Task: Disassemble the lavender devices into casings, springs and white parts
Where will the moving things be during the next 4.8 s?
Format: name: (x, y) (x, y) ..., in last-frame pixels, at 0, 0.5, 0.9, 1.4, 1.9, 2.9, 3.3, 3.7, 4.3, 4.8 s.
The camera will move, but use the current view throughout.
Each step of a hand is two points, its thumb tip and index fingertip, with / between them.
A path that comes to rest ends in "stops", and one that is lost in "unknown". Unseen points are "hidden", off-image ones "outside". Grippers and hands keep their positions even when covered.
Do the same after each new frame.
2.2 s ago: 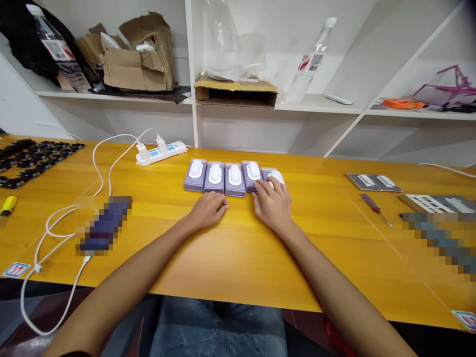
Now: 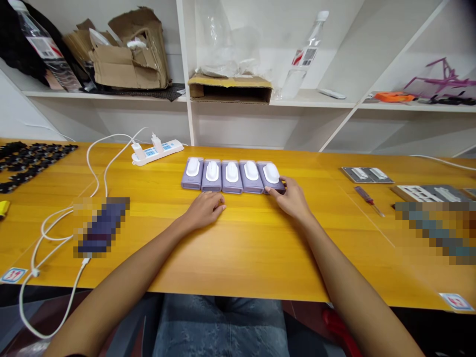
lavender device with white oval top: (193, 173) (193, 173) (193, 174) (192, 172) (189, 175) (185, 169) (238, 202) (238, 212) (230, 212) (228, 210)
clear plastic cap: hidden hidden hidden hidden hidden hidden (255, 197) (256, 209) (245, 214) (243, 209)
small white roller: hidden hidden hidden hidden hidden hidden (253, 197) (249, 203) (244, 211) (242, 207)
left hand: (223, 206)/(223, 207) (223, 201)/(224, 204) (199, 176)/(197, 166) (194, 181)/(194, 169) (194, 178)/(182, 167) (189, 181)/(177, 158) (228, 214)/(241, 190) (238, 226)/(241, 191) (238, 229)/(236, 195) (238, 223)/(231, 198)
right hand: (267, 187)/(275, 177) (271, 185)/(278, 176) (279, 179)/(278, 181) (281, 179)/(280, 181) (284, 178)/(282, 180) (284, 177)/(282, 180) (256, 192)/(252, 182) (245, 197)/(241, 197) (237, 210)/(236, 201) (237, 215)/(238, 204)

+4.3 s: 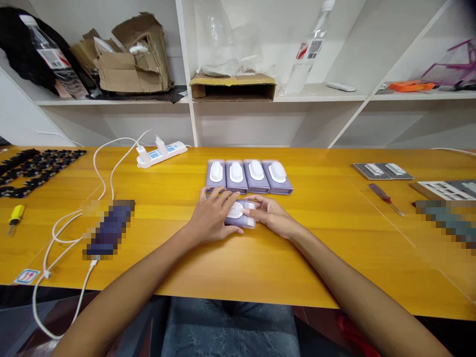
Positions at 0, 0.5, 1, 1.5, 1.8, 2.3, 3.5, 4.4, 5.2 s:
lavender device with white oval top: (235, 213) (232, 211) (234, 211) (233, 211) (233, 210) (223, 202) (229, 204) (227, 213) (221, 214)
clear plastic cap: (251, 214) (249, 210) (251, 211) (250, 210) (251, 209) (255, 205) (261, 206) (255, 212) hidden
small white roller: (249, 211) (247, 208) (249, 209) (249, 209) (248, 208) (236, 201) (246, 201) (241, 209) (241, 213)
left hand: (244, 230)/(241, 195) (243, 224)/(236, 198) (240, 224)/(237, 199) (238, 223)/(237, 199) (237, 223)/(236, 198) (223, 215)/(223, 191) (241, 219)/(233, 192) (246, 230)/(237, 196) (240, 217)/(235, 206)
right hand: (242, 210)/(241, 201) (242, 216)/(243, 205) (246, 215)/(248, 209) (246, 216)/(249, 212) (246, 214)/(250, 210) (251, 203)/(249, 202) (245, 213)/(245, 192) (241, 221)/(238, 197) (239, 220)/(239, 208)

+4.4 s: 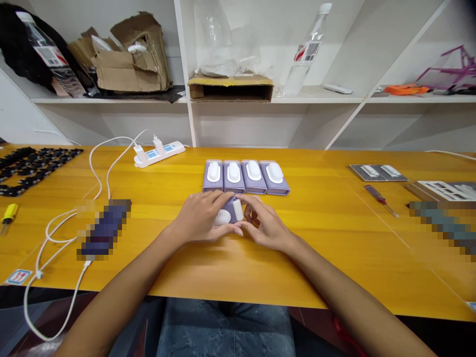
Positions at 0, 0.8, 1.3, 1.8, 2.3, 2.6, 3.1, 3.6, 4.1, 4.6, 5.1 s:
lavender device with white oval top: (223, 213) (217, 214) (216, 214) (216, 216) (216, 215) (217, 216) (215, 217) (217, 217) (218, 218) (215, 217) (213, 213)
clear plastic cap: (251, 212) hidden hidden hidden hidden hidden (254, 200) (254, 200) (254, 200) hidden hidden
small white roller: (238, 209) (238, 213) (238, 215) (238, 215) (239, 216) (239, 217) (238, 220) (239, 219) (238, 221) (241, 214) (251, 202)
left hand: (242, 230)/(234, 196) (237, 217)/(232, 206) (239, 220)/(238, 207) (236, 219)/(234, 205) (235, 216)/(236, 205) (236, 217)/(236, 205) (234, 217)/(233, 210) (234, 215)/(234, 207) (236, 218)/(236, 210) (231, 209)/(233, 202) (225, 199)/(229, 195)
right hand: (238, 221)/(235, 197) (235, 220)/(235, 209) (237, 220)/(236, 211) (241, 221)/(238, 211) (241, 218)/(238, 210) (242, 219)/(238, 210) (239, 222)/(232, 215) (231, 228)/(232, 211) (232, 225)/(235, 217) (241, 217)/(241, 204) (253, 204)/(259, 191)

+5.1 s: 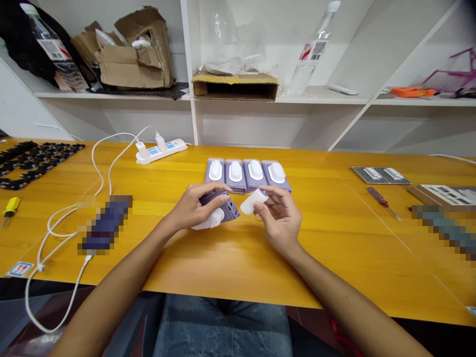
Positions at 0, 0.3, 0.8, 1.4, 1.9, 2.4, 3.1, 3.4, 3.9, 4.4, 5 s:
lavender device with white oval top: (215, 210) (211, 206) (206, 213) (192, 229) (183, 225) stops
small white roller: (253, 201) (254, 200) (255, 200) (249, 204) (243, 207) (241, 210) (237, 205) (237, 206) (246, 206) stops
lavender end casing: hidden hidden (194, 234) (173, 242) (167, 233) stops
left hand: (227, 198)/(231, 193) (214, 181)/(215, 180) (216, 180)/(216, 184) (218, 207)/(209, 210) (229, 201)/(226, 187) (245, 223)/(250, 201) (247, 220)/(246, 189) (249, 221)/(245, 194) (244, 221)/(251, 211) (239, 214)/(244, 210) (238, 214)/(238, 215)
right hand: (255, 203)/(260, 191) (257, 199)/(262, 189) (257, 198)/(261, 188) (247, 202)/(249, 194) (238, 209)/(247, 192) (256, 196)/(253, 194) (254, 200)/(246, 184) (248, 203)/(243, 191) (245, 204)/(244, 196) (243, 209)/(237, 193) (244, 212)/(236, 190)

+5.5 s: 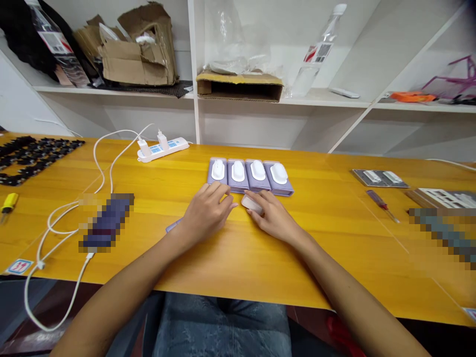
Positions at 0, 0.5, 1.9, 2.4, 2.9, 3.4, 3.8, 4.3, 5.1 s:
lavender device with white oval top: (176, 227) (196, 234) (228, 199) (240, 194) stops
clear plastic cap: (251, 204) (250, 210) hidden (253, 215) stops
lavender end casing: (170, 228) (180, 247) (244, 207) (259, 197) (259, 194) (259, 196) (259, 201) (262, 201) (264, 198)
left hand: (235, 203)/(230, 204) (226, 209)/(213, 202) (223, 177)/(222, 189) (221, 178)/(214, 189) (221, 182)/(215, 187) stops
right hand: (250, 210)/(242, 193) (244, 218)/(238, 196) (236, 220)/(239, 198) (254, 198)/(257, 192) (257, 195)/(260, 193) (257, 200)/(263, 196) (255, 203)/(259, 200) (258, 202)/(260, 199) (260, 201)/(262, 200)

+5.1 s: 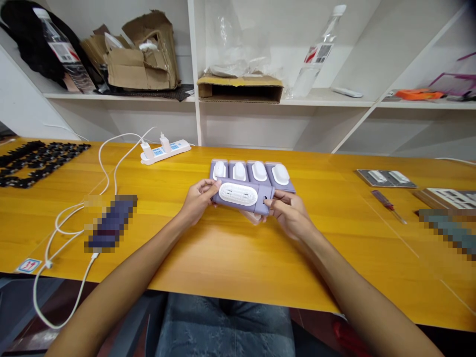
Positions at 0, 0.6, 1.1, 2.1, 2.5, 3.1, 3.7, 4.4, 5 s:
lavender device with white oval top: (237, 195) (235, 194) (234, 193) (228, 190) (222, 186) (210, 181) (206, 205) (214, 210) (214, 210)
lavender end casing: (264, 199) (262, 197) (263, 197) (268, 193) (276, 193) (290, 190) (281, 191) (274, 194) (262, 208)
small metal spring: hidden hidden hidden hidden hidden hidden (229, 195) (222, 187) (213, 180)
left hand: (225, 181)/(218, 187) (222, 179)/(216, 186) (221, 179)/(216, 186) (218, 176)/(213, 189) (212, 170)/(211, 186) (199, 162)/(198, 179) (200, 190)/(187, 193) (233, 205)/(229, 176) (225, 185)/(219, 176)
right hand: (262, 202)/(263, 201) (261, 199)/(267, 200) (262, 200)/(268, 201) (270, 195)/(266, 181) (278, 193)/(276, 185) (291, 187)/(292, 187) (285, 190)/(281, 184) (280, 195)/(274, 182) (268, 213)/(257, 194)

